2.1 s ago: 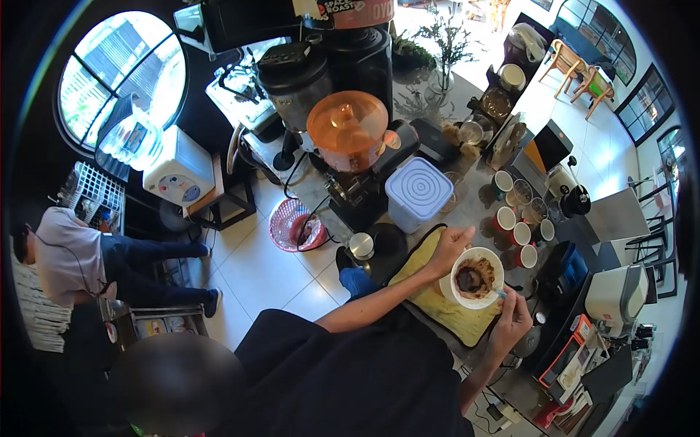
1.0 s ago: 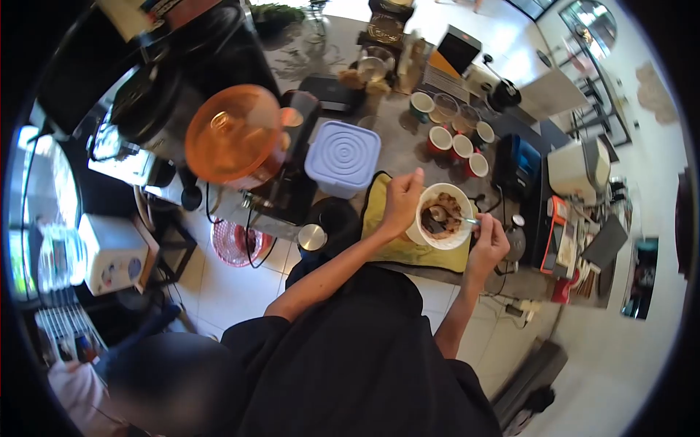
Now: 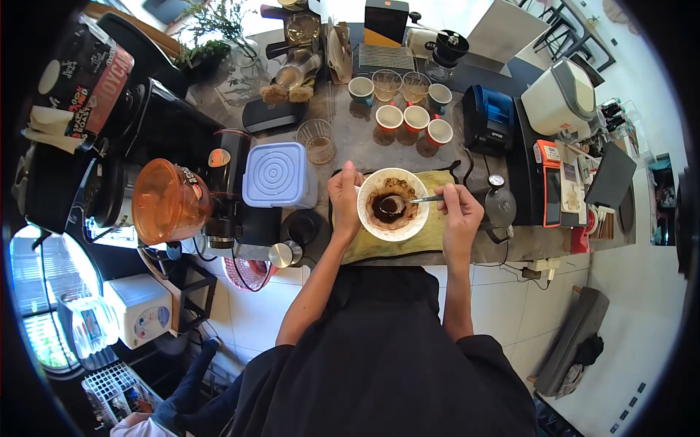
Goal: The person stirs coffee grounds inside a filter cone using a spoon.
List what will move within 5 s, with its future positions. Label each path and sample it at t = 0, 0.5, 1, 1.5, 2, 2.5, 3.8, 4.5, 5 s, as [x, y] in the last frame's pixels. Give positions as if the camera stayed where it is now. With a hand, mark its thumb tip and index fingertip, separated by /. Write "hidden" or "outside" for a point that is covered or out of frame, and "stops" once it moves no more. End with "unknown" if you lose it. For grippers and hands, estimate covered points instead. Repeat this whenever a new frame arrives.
white coffee dripper with paper filter: [392, 204] [392, 204] [392, 204] [392, 204] [391, 204] [392, 204] [404, 194] [396, 190] [393, 195]
metal spoon: [415, 201] [418, 199] [416, 198] [419, 198] [417, 200] [417, 202] [432, 193] stops
left hand: [349, 163]/[353, 193] [348, 164]/[352, 192] [346, 164]/[349, 192] [345, 162]/[350, 190] [344, 163]/[348, 191] [345, 163]/[349, 192] [341, 134]/[352, 176] [328, 136]/[341, 173] [332, 142]/[340, 178]
right hand: [449, 185]/[436, 191] [437, 182]/[426, 191] [434, 187]/[431, 190] [438, 189]/[438, 190] [447, 181]/[439, 185] [432, 187]/[431, 184] [447, 171]/[448, 162] [449, 172]/[445, 164] [444, 175]/[441, 166]

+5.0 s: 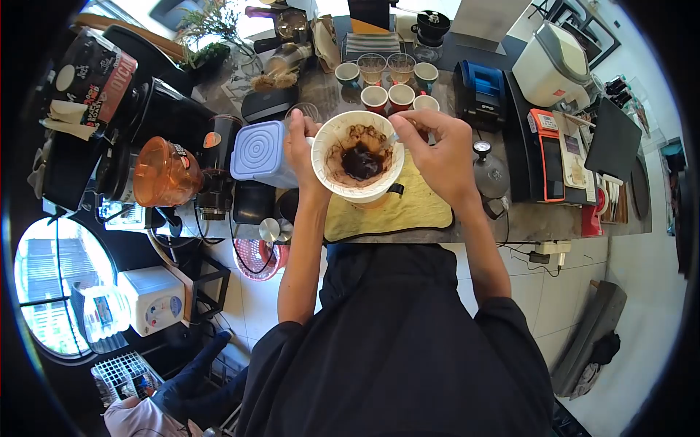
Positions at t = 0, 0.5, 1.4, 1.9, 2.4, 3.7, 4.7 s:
metal spoon: [386, 144] [391, 152] [384, 159] [389, 164] [390, 154] [388, 161] [387, 164]
left hand: [294, 111]/[304, 143] [308, 124]/[316, 154] [314, 132]/[319, 160] stops
right hand: [395, 125]/[395, 120] [409, 135]/[411, 131] [406, 143]/[405, 141] [414, 147]/[409, 145] [407, 145]/[407, 139] [400, 151]/[399, 144] [412, 149]/[409, 143]

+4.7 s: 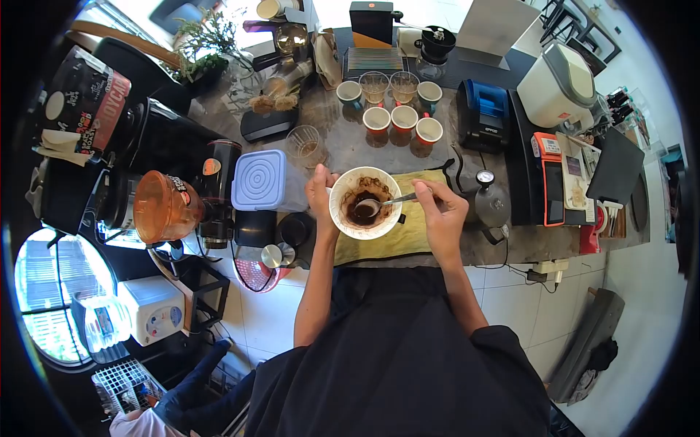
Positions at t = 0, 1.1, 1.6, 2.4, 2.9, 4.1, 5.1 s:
white coffee dripper with paper filter: [365, 202] [365, 202] [365, 202] [361, 199] [353, 190] [358, 194] [359, 194]
metal spoon: [390, 201] [395, 197] [384, 202] [375, 204] [370, 200] [376, 210] [376, 206]
left hand: [318, 164]/[323, 192] [318, 165]/[324, 193] [318, 167]/[324, 193] [307, 162]/[316, 189] [294, 139]/[305, 171] stops
right hand: [417, 186]/[413, 180] [417, 189]/[417, 180] [391, 200]/[392, 196] [386, 194]/[391, 192] [378, 183]/[381, 177] [382, 197]/[386, 187] [383, 195]/[387, 185]

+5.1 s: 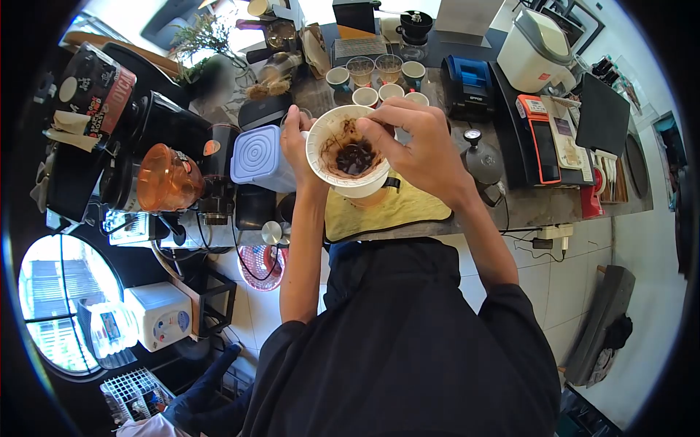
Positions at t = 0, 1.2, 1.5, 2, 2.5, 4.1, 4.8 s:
right hand: [365, 126]/[370, 122] [368, 117]/[371, 116] [364, 119]/[369, 117] [368, 122]/[372, 120] [366, 124]/[371, 122] [375, 119]/[377, 118] [373, 112]/[378, 113]

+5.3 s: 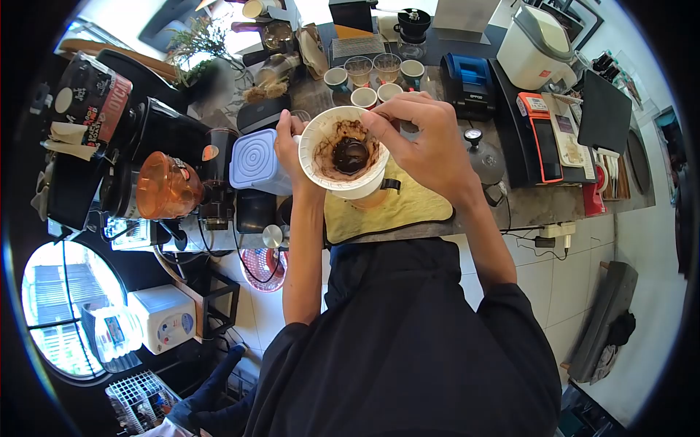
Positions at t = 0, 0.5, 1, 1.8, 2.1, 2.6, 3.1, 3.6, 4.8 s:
metal spoon: [362, 139] [362, 138] [361, 140] [376, 139] [376, 135] [372, 138] [370, 131] [379, 136] [381, 132]
right hand: [369, 119]/[374, 118] [369, 116]/[374, 115] [372, 115]/[374, 113] [387, 118]/[385, 125] [405, 106]/[396, 118] [385, 117]/[384, 122] [404, 101]/[394, 107] [394, 112]/[388, 124] [400, 106]/[396, 111]

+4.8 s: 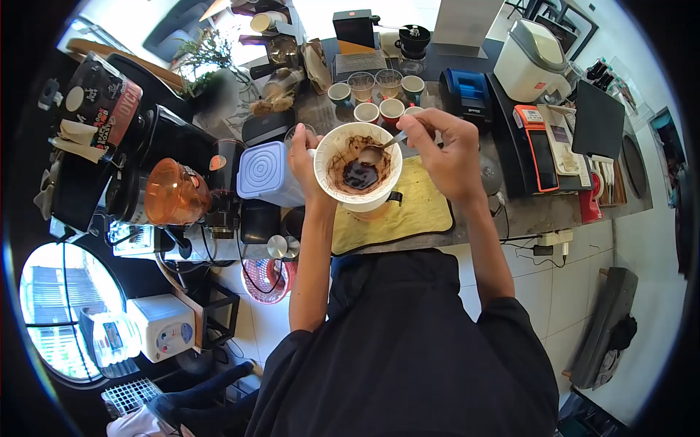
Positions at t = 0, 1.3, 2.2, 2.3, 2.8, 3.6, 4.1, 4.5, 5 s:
right hand: [404, 121]/[400, 125] [401, 123]/[394, 134] [398, 133]/[396, 134] [395, 137]/[394, 139] [416, 119]/[407, 125] [417, 121]/[408, 130] [402, 136]/[399, 144] [416, 119]/[407, 129] [398, 133]/[394, 142]

